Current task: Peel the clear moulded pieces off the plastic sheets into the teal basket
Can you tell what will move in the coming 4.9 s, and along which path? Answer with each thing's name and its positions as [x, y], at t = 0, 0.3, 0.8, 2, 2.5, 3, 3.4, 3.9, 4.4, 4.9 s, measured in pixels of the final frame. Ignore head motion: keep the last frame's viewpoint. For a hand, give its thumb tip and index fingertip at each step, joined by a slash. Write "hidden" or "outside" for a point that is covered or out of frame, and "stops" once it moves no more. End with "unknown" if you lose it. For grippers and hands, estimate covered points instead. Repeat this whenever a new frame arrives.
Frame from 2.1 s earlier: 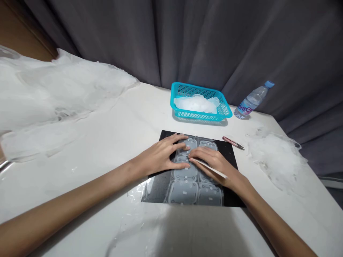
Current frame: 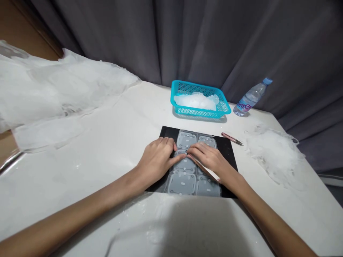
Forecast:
white flat stick tool: [206, 168] [207, 170] [237, 137] [204, 138] [210, 179] [224, 143] [224, 169] [225, 170] [225, 170] [279, 133]
clear moulded piece: [187, 140] [187, 140] [203, 124] [183, 157] [185, 153] [187, 153] [189, 154] [190, 154] [190, 155] [267, 133]
left hand: [185, 154]/[174, 152] [186, 150]/[177, 146] [184, 147]/[175, 144] [181, 150]/[178, 153] [181, 139]/[179, 145] [176, 133]/[187, 141] [176, 133]/[189, 142] [180, 140]/[191, 143] [185, 145]/[190, 145] [190, 175]/[196, 153]
right hand: [189, 157]/[187, 154] [190, 155]/[183, 147] [219, 123]/[213, 123] [196, 132]/[196, 135] [200, 173]/[201, 165] [223, 129]/[220, 128] [202, 154]/[202, 157] [203, 154]/[203, 157] [204, 154]/[203, 159] [262, 125]/[263, 128]

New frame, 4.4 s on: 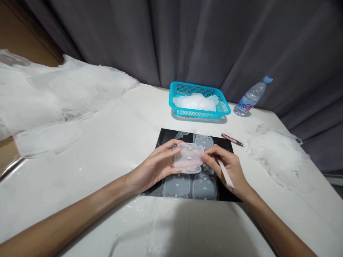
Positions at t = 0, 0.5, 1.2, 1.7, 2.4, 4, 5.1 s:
white flat stick tool: [225, 173] [280, 134] [286, 139] [297, 139] [226, 155] [220, 162] [233, 150]
clear moulded piece: [189, 158] [268, 134] [271, 137] hidden hidden hidden hidden
left hand: [182, 149]/[188, 148] [190, 178]/[196, 155] [181, 171]/[183, 144] [182, 164]/[181, 143] [202, 156]/[201, 143] [203, 156]/[200, 136] unknown
right hand: [203, 157]/[202, 162] [263, 126]/[264, 128] [286, 137]/[287, 137] [301, 127]/[283, 130] [208, 152]/[207, 153] [206, 155]/[199, 150] [218, 132]/[204, 136]

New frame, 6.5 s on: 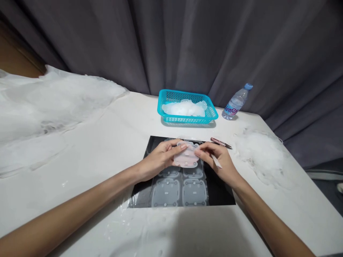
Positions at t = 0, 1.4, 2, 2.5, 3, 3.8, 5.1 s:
white flat stick tool: [215, 161] [229, 154] [217, 159] [214, 109] [225, 176] [219, 181] [216, 189]
clear moulded piece: [186, 155] [187, 155] [187, 155] [201, 106] hidden hidden hidden
left hand: [190, 146]/[192, 150] [170, 128]/[195, 144] [173, 130]/[193, 145] [190, 186]/[197, 164] [188, 176]/[193, 158] [192, 185]/[192, 168] [193, 178]/[192, 154]
right hand: [195, 152]/[196, 155] [212, 138]/[199, 148] [200, 149]/[198, 155] [208, 94]/[205, 107] [202, 173]/[202, 174] [200, 177]/[195, 177] [197, 178]/[190, 170]

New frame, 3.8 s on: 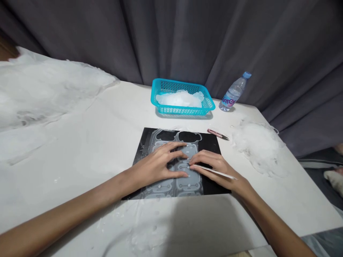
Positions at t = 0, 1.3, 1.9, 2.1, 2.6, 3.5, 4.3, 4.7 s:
white flat stick tool: [214, 172] [211, 180] [225, 160] [227, 157] [205, 151] [209, 156] [207, 153] [210, 153]
clear moulded piece: [188, 153] [188, 153] [180, 145] [180, 157] [180, 157] [179, 150] stops
left hand: [187, 177]/[187, 160] [188, 170]/[187, 146] [178, 140]/[181, 154] [187, 149]/[184, 157] [186, 150]/[184, 158] [171, 129]/[189, 143] [159, 122]/[188, 141] [158, 122]/[188, 141]
right hand: [194, 169]/[190, 169] [192, 169]/[185, 162] [197, 154]/[188, 149] [199, 152]/[186, 147] [185, 147]/[187, 152] [199, 141]/[197, 145] [203, 142]/[202, 140] [202, 143]/[200, 142]

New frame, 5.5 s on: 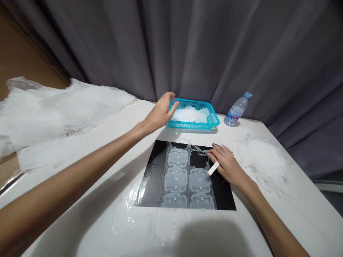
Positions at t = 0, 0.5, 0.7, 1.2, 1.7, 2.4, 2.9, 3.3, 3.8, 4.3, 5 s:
white flat stick tool: [213, 168] [204, 172] [200, 173] [202, 177] [198, 180] [208, 152] [212, 162] [188, 161] [180, 157] [181, 161] [184, 157]
clear moulded plastic sheet: [188, 178] [188, 178] [188, 178] [188, 178] [188, 178] [186, 184] [185, 186] [184, 186] [184, 186] [185, 186] [182, 186]
clear moulded piece: [178, 158] [178, 158] [178, 158] [178, 158] [178, 158] [185, 145] [175, 168] [175, 173] [176, 173] [177, 174] [173, 173]
left hand: [182, 104]/[178, 101] [176, 177]/[180, 162] [176, 177]/[180, 162] [176, 178]/[180, 164] [177, 178]/[177, 165] [174, 179]/[176, 177] [174, 162]/[176, 169] [173, 166]/[175, 172] [172, 167]/[172, 174] [174, 171]/[175, 176] [173, 174]/[174, 176]
right hand: [209, 156]/[206, 157] [183, 170]/[184, 170] [181, 170]/[181, 172] [184, 171]/[183, 175] [182, 174]/[178, 175] [193, 140]/[190, 141] [190, 151]/[180, 157] [170, 161]/[173, 164] [172, 158]/[174, 162] [174, 163]/[176, 166] [173, 160]/[175, 165]

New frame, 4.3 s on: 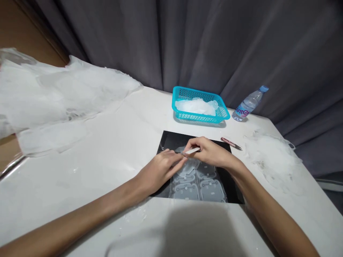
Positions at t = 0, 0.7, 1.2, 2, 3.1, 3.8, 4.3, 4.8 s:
white flat stick tool: [192, 151] [197, 148] [196, 150] [211, 163] [215, 161] [204, 146] [212, 141] [219, 163]
left hand: [185, 161]/[185, 166] [186, 164]/[186, 166] [187, 169]/[188, 171] [185, 165]/[187, 166] [187, 159]/[187, 163] [188, 171]/[193, 171] [190, 156]/[187, 157] [190, 153]/[188, 157]
right hand: [185, 154]/[186, 156] [186, 150]/[188, 155] [194, 149]/[191, 153] [193, 163]/[190, 161] [194, 159]/[196, 161] [196, 147]/[198, 152] [211, 141]/[212, 140] [219, 152]/[219, 148]

